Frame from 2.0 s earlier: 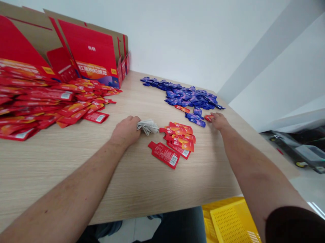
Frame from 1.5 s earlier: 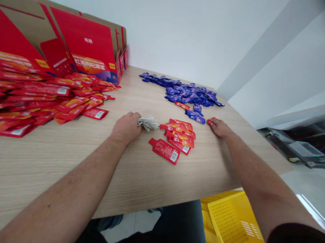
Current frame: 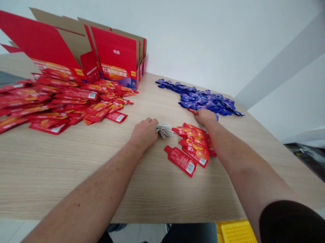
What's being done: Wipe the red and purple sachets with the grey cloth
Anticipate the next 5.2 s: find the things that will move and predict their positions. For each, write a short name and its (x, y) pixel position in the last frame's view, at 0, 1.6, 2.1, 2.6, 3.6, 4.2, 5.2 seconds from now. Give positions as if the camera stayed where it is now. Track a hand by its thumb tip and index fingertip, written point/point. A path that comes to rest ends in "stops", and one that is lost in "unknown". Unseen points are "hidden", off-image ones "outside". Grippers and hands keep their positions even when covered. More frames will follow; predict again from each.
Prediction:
grey cloth: (164, 130) (174, 134) (186, 165) (185, 129) (175, 142) (179, 134) (184, 136)
red sachet: (192, 111) (140, 112) (148, 117) (169, 140) (165, 147) (169, 150) (173, 141)
left hand: (155, 130)/(156, 127) (137, 107)/(134, 111) (146, 112)/(144, 112) (166, 130)/(166, 134) (166, 132)/(167, 134) (170, 135)/(170, 138) (172, 130)/(174, 130)
right hand: (194, 115)/(197, 112) (171, 134)/(170, 131) (182, 163)/(180, 159) (183, 129)/(182, 123) (178, 145)/(170, 140) (182, 136)/(175, 130) (182, 134)/(181, 129)

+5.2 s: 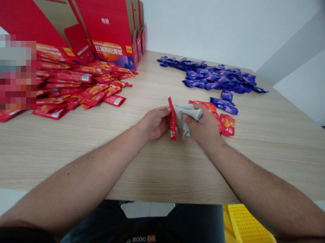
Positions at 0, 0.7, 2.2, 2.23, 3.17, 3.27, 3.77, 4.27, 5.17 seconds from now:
grey cloth: (186, 116) (180, 120) (170, 139) (170, 139) (169, 138) (170, 138) (172, 133) (213, 95) (214, 96)
red sachet: (173, 121) (172, 131) (127, 103) (121, 105) (79, 108) (75, 108) hidden hidden hidden
left hand: (173, 110)/(176, 109) (175, 115)/(171, 115) (126, 90)/(126, 94) (122, 91)/(122, 95) unknown
right hand: (184, 115)/(184, 109) (182, 121)/(176, 115) (176, 139)/(165, 134) (176, 139)/(164, 134) (172, 138)/(164, 134) (172, 138)/(164, 134) (176, 133)/(168, 128) (211, 97)/(211, 89) (211, 97)/(210, 89)

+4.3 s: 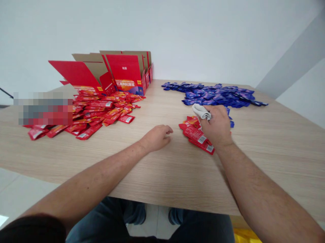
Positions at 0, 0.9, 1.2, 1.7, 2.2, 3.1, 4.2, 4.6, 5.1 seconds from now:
grey cloth: (201, 112) (202, 113) (201, 112) (180, 128) (167, 139) (164, 153) (164, 153) (166, 151) (168, 142)
red sachet: (194, 134) (194, 134) (190, 135) (157, 145) (164, 152) (160, 146) (160, 148) (161, 149) (163, 151)
left hand: (169, 137)/(171, 133) (182, 132)/(184, 125) (176, 131)/(175, 133) (164, 127)/(161, 131) (163, 134)/(163, 135) stops
right hand: (200, 114)/(198, 107) (199, 114)/(198, 108) (198, 114)/(198, 108) (182, 130)/(176, 124) (170, 142)/(163, 136) (168, 152)/(161, 149) (168, 155)/(160, 149) (169, 153)/(162, 148) (171, 141)/(164, 134)

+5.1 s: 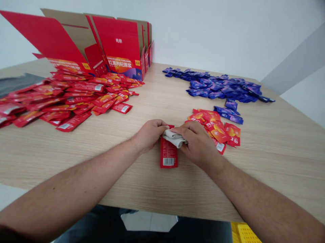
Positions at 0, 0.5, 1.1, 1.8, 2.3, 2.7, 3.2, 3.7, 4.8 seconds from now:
grey cloth: (174, 138) (175, 135) (165, 152) (171, 168) (173, 161) (173, 159) (174, 156) (180, 152) (175, 141)
red sachet: (169, 151) (167, 152) (164, 141) (162, 141) (163, 143) (164, 143) (160, 144) (162, 141) (171, 151)
left hand: (170, 129)/(169, 129) (170, 131)/(170, 131) (167, 126)/(165, 128) (162, 124)/(161, 123) (159, 129)/(166, 123) (163, 128)/(172, 124) (167, 129)/(165, 129) (163, 126)/(162, 126) (173, 130)/(168, 131)
right hand: (177, 138)/(170, 130) (178, 137)/(171, 130) (170, 153)/(162, 146) (173, 171)/(162, 168) (173, 168)/(166, 161) (172, 167)/(167, 159) (172, 163)/(167, 156) (179, 159)/(174, 150) (176, 143)/(170, 137)

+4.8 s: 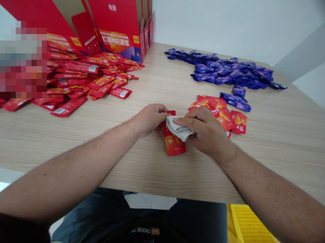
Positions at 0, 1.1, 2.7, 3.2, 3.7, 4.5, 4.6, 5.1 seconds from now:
grey cloth: (178, 128) (172, 133) (179, 134) (177, 134) (177, 135) (170, 143) stops
right hand: (179, 129)/(173, 123) (174, 133)/(168, 130) (183, 133)/(173, 127) (181, 135)/(171, 128) (181, 135)/(170, 129) (174, 145)/(164, 140) stops

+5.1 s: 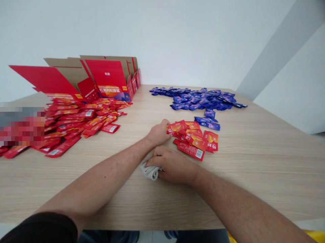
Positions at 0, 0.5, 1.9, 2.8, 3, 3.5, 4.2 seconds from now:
grey cloth: (151, 170) (151, 171) (154, 184) (159, 168) (160, 149) (155, 184) (167, 148)
red sachet: (177, 128) (151, 134) (154, 157) (154, 160) (155, 162) (153, 159) (143, 157)
left hand: (170, 135)/(170, 126) (147, 126)/(144, 129) (154, 144)/(152, 145) (155, 144)/(151, 144) (154, 145)/(152, 145) (153, 143)/(150, 143) (145, 139)/(143, 139)
right hand: (154, 172)/(145, 168) (155, 172)/(145, 168) (155, 181)/(148, 179) (161, 168)/(151, 166) (161, 152)/(154, 147) (160, 183)/(147, 184) (162, 145)/(163, 141)

